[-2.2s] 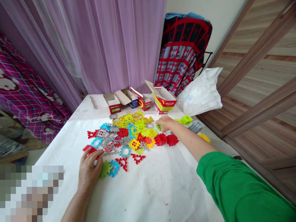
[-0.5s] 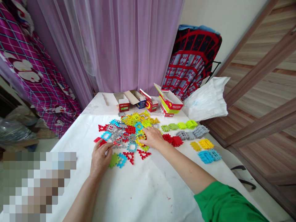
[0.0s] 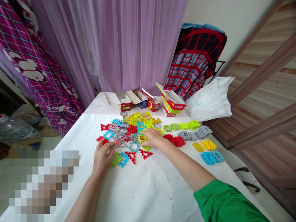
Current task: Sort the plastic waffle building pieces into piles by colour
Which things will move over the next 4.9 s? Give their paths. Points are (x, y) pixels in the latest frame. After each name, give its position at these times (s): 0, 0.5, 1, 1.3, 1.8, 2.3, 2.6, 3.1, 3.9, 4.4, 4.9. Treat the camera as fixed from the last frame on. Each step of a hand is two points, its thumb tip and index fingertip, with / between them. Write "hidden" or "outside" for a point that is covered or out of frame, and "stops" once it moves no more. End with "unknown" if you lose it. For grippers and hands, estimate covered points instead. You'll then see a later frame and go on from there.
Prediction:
red plastic block: (102, 140) (102, 140) (102, 140) (102, 140) (102, 140) (102, 140) (102, 140) (102, 140) (102, 140) (107, 145) (101, 140)
green waffle piece: hidden hidden hidden hidden (148, 131) (168, 126) stops
left hand: (112, 147)/(116, 145) (112, 147)/(116, 145) (112, 147)/(116, 145) (112, 147)/(115, 145) (112, 147)/(115, 145) (113, 147)/(114, 144) (113, 147)/(114, 145) (112, 147)/(114, 144) (112, 147)/(115, 145) (112, 147)/(113, 143) (102, 141)/(104, 136)
right hand: (142, 145)/(142, 135) (149, 137)/(140, 134) (145, 141)/(142, 133) (148, 140)/(144, 134) (151, 139)/(145, 131) (173, 128)/(166, 123) (172, 129)/(165, 125) (174, 127)/(166, 120) (141, 148)/(135, 148) (143, 149)/(137, 149) (143, 147)/(139, 147)

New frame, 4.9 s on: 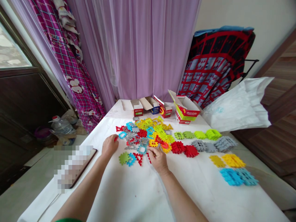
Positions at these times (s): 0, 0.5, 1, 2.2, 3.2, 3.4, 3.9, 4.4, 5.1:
solid green square piece: (124, 158) (124, 158) (124, 158) (124, 158) (124, 158) (124, 158) (124, 158) (127, 172) (127, 161)
red triangle piece: (151, 157) (151, 157) (151, 157) (151, 157) (151, 157) (151, 157) (147, 164) (151, 151) (151, 150)
left hand: (115, 141)/(118, 137) (132, 127)/(129, 122) (137, 140)/(137, 135) (134, 141)/(133, 135) (130, 143)/(130, 141) (130, 143)/(130, 140) (128, 144)/(129, 141) (136, 171)/(137, 159) (125, 149)/(125, 144)
right hand: (150, 151)/(146, 150) (154, 147)/(150, 146) (155, 146)/(152, 145) (154, 140)/(153, 135) (160, 123)/(165, 123) (154, 125)/(158, 125) (148, 165)/(148, 172) (156, 160)/(151, 158) (157, 163)/(151, 161)

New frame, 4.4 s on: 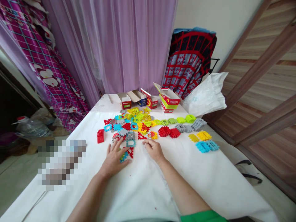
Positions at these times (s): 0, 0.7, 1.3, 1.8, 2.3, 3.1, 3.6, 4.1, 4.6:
grey openwork waffle piece: hidden hidden hidden hidden (142, 136) (143, 137) (187, 126) (185, 125) (187, 126)
solid green square piece: (121, 157) (120, 147) stops
left hand: (129, 157)/(130, 146) (116, 139)/(116, 135) (115, 137)/(115, 136) (123, 131)/(120, 132) (125, 128)/(125, 132) (114, 128)/(117, 131) (115, 128)/(117, 131) unknown
right hand: (147, 144)/(142, 143) (148, 146)/(143, 146) (147, 148)/(142, 148) (147, 148)/(141, 147) (148, 147)/(143, 146) (141, 141)/(144, 134) (183, 128)/(190, 125) (181, 126)/(187, 123) (183, 125)/(185, 124)

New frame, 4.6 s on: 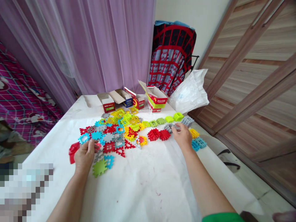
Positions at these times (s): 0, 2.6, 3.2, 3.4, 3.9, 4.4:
left hand: (93, 140)/(97, 143) (92, 140)/(96, 144) (93, 141)/(97, 143) (97, 140)/(97, 138) (106, 131)/(100, 125) (123, 145)/(119, 127)
right hand: (172, 127)/(174, 125) (181, 129)/(180, 125) (136, 146)/(130, 146) (136, 147)/(130, 148) (135, 148)/(129, 148) (138, 144)/(133, 142)

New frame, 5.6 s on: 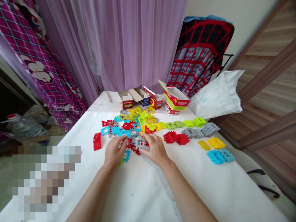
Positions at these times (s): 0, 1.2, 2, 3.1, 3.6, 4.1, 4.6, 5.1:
grey window waffle piece: (140, 142) (199, 130) (196, 130) hidden hidden hidden hidden hidden
left hand: (125, 140)/(127, 138) (132, 144)/(131, 144) (132, 143)/(130, 144) (115, 135)/(117, 136) stops
right hand: (141, 148)/(141, 133) (199, 134)/(195, 125) (196, 135)/(190, 124) (139, 128)/(137, 124) (129, 121)/(131, 113) (132, 128)/(131, 120) (131, 112)/(136, 107) (136, 114)/(135, 111)

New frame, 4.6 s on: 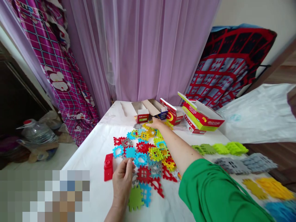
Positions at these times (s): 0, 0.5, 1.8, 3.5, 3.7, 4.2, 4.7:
yellow gear piece: hidden hidden (160, 123) (157, 127) (156, 127) (148, 151) (148, 151)
solid grey square piece: (137, 126) (137, 126) (137, 126) (137, 126) (137, 126) (136, 126) (146, 138)
right hand: (146, 127)/(151, 120) (153, 130)/(151, 126) (158, 128)/(162, 123) (154, 130)/(157, 128) (156, 127)/(156, 125) (137, 129)/(136, 128) unknown

